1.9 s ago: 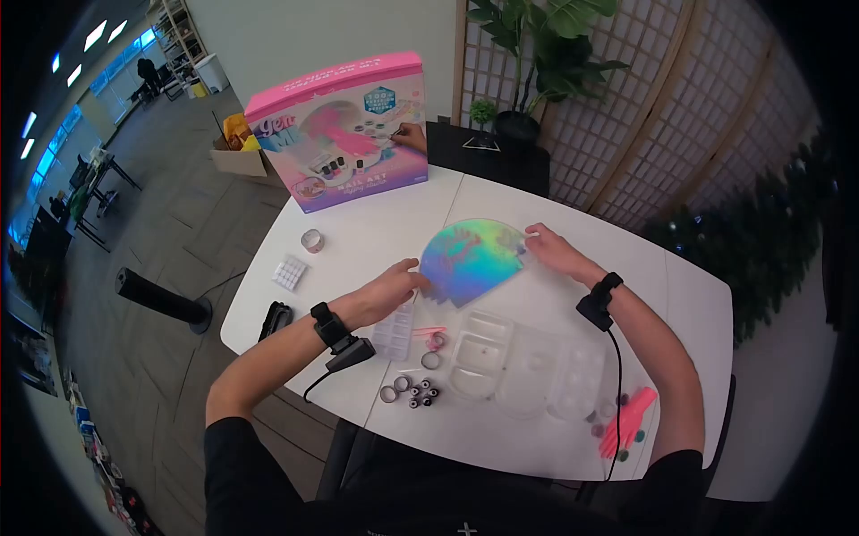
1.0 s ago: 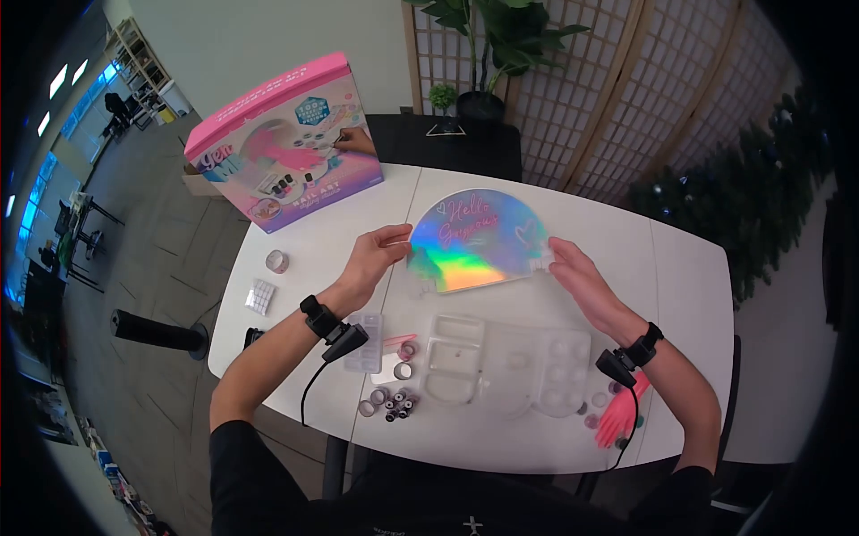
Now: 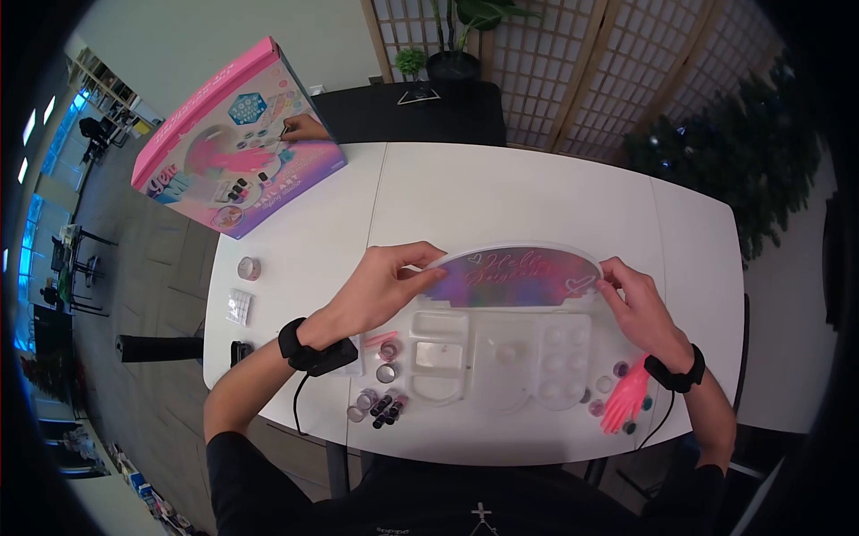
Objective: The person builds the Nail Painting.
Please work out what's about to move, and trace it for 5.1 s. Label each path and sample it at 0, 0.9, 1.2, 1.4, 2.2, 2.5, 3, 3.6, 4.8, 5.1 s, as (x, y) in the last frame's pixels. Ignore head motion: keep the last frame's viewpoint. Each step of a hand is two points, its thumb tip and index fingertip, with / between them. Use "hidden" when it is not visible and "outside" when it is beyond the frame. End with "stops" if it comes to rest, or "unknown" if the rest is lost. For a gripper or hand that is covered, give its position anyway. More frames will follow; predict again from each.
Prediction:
holographic semicircular backdrop panel: (510, 277) (516, 293) (512, 305) (510, 312) (509, 312) (506, 309) (499, 323) stops
thin pink nail sticks: (381, 338) (381, 338) (381, 338) (381, 338) (381, 338) (381, 338) (381, 338) (382, 327) (442, 369) (438, 355)
left hand: (441, 272)/(447, 267) (446, 295)/(455, 284) (434, 312)/(448, 298) (430, 320)/(445, 309) (431, 318)/(445, 311) (430, 318)/(430, 310) (366, 346)/(364, 334) (366, 332)/(360, 327) (419, 372)/(413, 362) (417, 354)/(414, 347)
right hand: (601, 282)/(598, 277) (595, 305)/(593, 298) (592, 314)/(587, 305) (584, 320)/(578, 311) (581, 320)/(573, 310) (581, 318)/(580, 311) (609, 392)/(614, 342) (506, 467)/(501, 434) (459, 368)/(457, 364) (461, 370)/(464, 351)

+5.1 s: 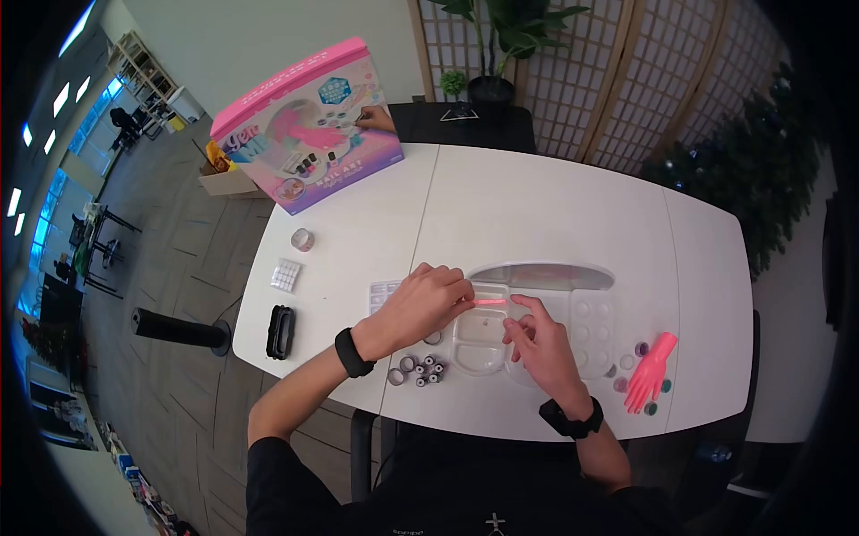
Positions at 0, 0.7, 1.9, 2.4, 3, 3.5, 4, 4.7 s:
clear plastic case of false nails: (384, 296) (384, 296) (392, 313) (418, 291) (490, 299) (480, 282) stops
left hand: (468, 308)/(465, 302) (465, 296)/(461, 294) (405, 301)/(367, 280) (433, 307)/(398, 255) (471, 299)/(462, 282) (462, 276)/(452, 275) (469, 281)/(456, 282) (458, 283)/(451, 272)
right hand: (507, 322)/(508, 308) (484, 322)/(496, 306) (488, 334)/(497, 321) (496, 329)/(499, 318) (502, 304)/(502, 297) (502, 351)/(503, 330) (501, 364)/(500, 339) (500, 366)/(498, 338)

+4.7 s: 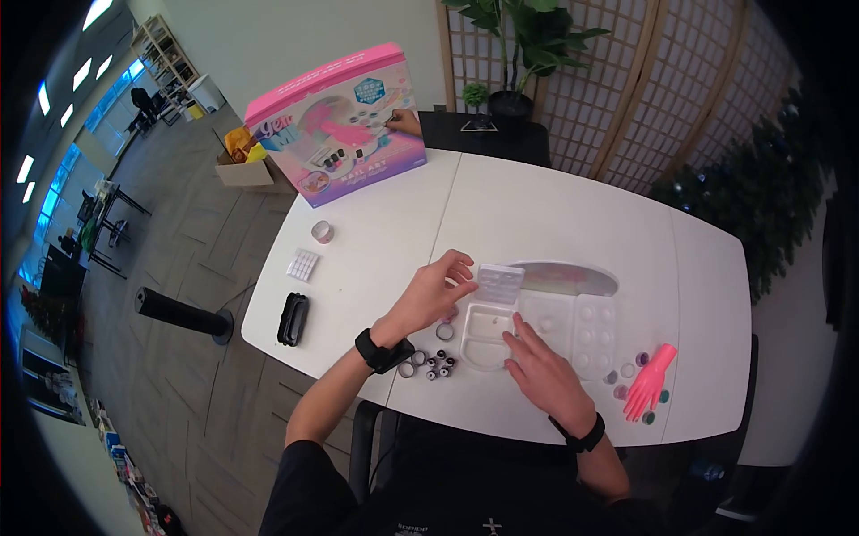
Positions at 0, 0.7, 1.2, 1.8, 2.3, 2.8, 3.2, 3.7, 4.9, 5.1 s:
blue nail sticker roll: (444, 331) (444, 331) (442, 332) (511, 392) (504, 391) (504, 382) (506, 378) (513, 382) (514, 392) (507, 385)
left hand: (474, 281)/(469, 271) (415, 345)/(421, 336) (433, 341)/(436, 335) (493, 408)/(502, 400) (501, 409)/(502, 394) (496, 400)/(493, 391) (496, 400)/(497, 387) (499, 400)/(503, 389) (499, 395)/(511, 391) (497, 394)/(502, 388)
right hand: (509, 363)/(508, 337) (524, 374)/(519, 360) (527, 374)/(522, 360) (523, 363)/(509, 385) (516, 373)/(511, 391) (516, 378)/(511, 390) (514, 383)/(509, 384) (524, 375)/(515, 385) (517, 398)/(508, 392) (520, 388)/(515, 374)

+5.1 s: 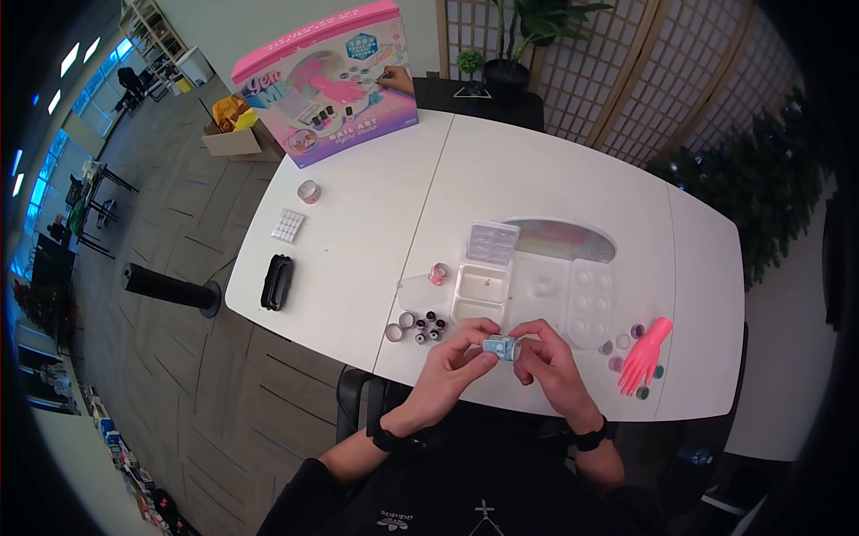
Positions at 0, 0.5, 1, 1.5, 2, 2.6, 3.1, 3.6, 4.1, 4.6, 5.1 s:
blue nail sticker roll: (502, 348) (502, 353) (507, 353) (508, 346) (496, 335) (473, 289) stops
left hand: (491, 358)/(496, 351) (498, 366)/(489, 361) (497, 369)/(499, 355) (498, 360)/(499, 355) (490, 349)/(495, 340) (501, 393)/(507, 379) (491, 375)/(496, 360) (489, 380)/(494, 364) (420, 316)/(433, 307) (420, 276)/(433, 264) (429, 282)/(438, 267)
right hand: (515, 353)/(509, 337) (510, 364)/(514, 358) (507, 364)/(512, 363) (512, 363)/(527, 347) (505, 348)/(501, 328) (478, 292)/(485, 281) (473, 290)/(475, 285) (478, 290)/(482, 287) (478, 286)/(483, 281) (478, 288)/(483, 288) (475, 291)/(480, 291)

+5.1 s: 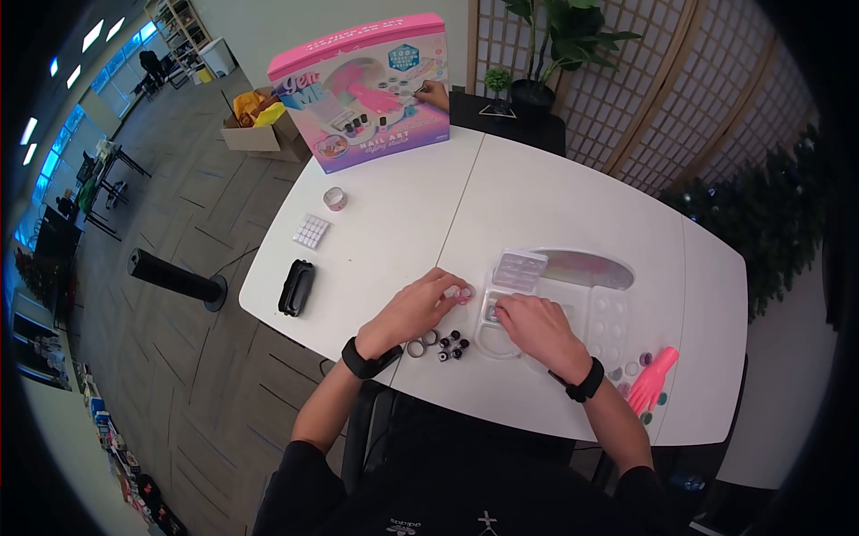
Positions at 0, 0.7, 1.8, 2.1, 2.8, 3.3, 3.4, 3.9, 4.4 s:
pink nail sticker roll: (462, 295) (461, 297) (499, 330) (511, 355) (523, 360) (516, 372) (513, 374) (514, 367) (519, 362)
left hand: (455, 301)/(465, 287) (458, 306)/(468, 297) (486, 348)/(484, 308) (497, 375)/(501, 348) (509, 377)/(508, 375) (500, 373)/(498, 377) (496, 370)/(496, 376) (501, 387)/(502, 369) (505, 385)/(507, 364)
right hand: (500, 313)/(503, 313) (499, 316)/(499, 314) (503, 351)/(505, 341) (513, 373)/(518, 364) (528, 373)/(532, 363) (515, 392)/(520, 380) (509, 396)/(514, 383) (513, 392)/(518, 366) (524, 380)/(519, 360)

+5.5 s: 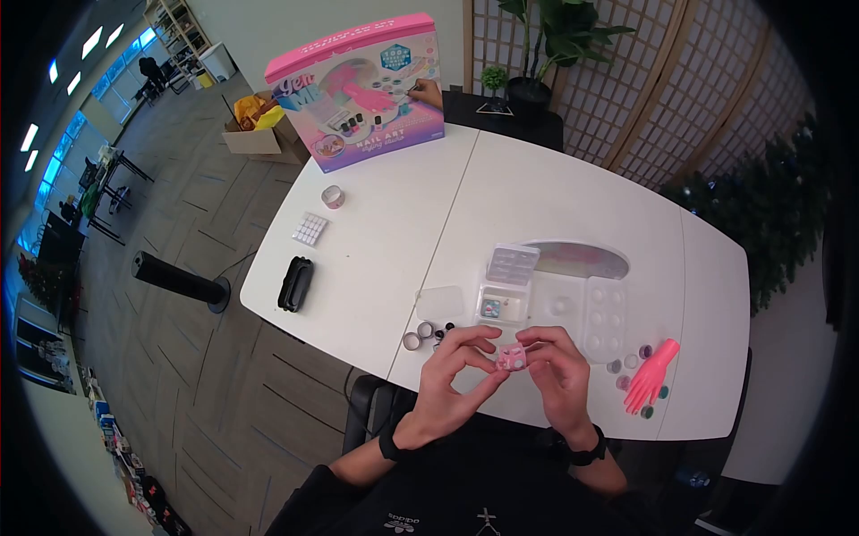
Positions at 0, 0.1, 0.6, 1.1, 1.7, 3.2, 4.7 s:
pink nail sticker roll: (511, 358) (508, 356) (505, 359) (505, 350) (502, 297) (496, 295) hidden
left hand: (504, 376)/(495, 372) (499, 373)/(491, 370) (494, 368)/(492, 362) (491, 358)/(493, 352) (489, 340)/(488, 317) (494, 339)/(498, 312) (479, 326)/(492, 295)
right hand: (523, 359)/(517, 358) (524, 364)/(515, 357) (509, 377)/(505, 361) (511, 365)/(508, 350) (507, 303)/(509, 303) (503, 297)/(509, 305) (510, 306)/(500, 293)

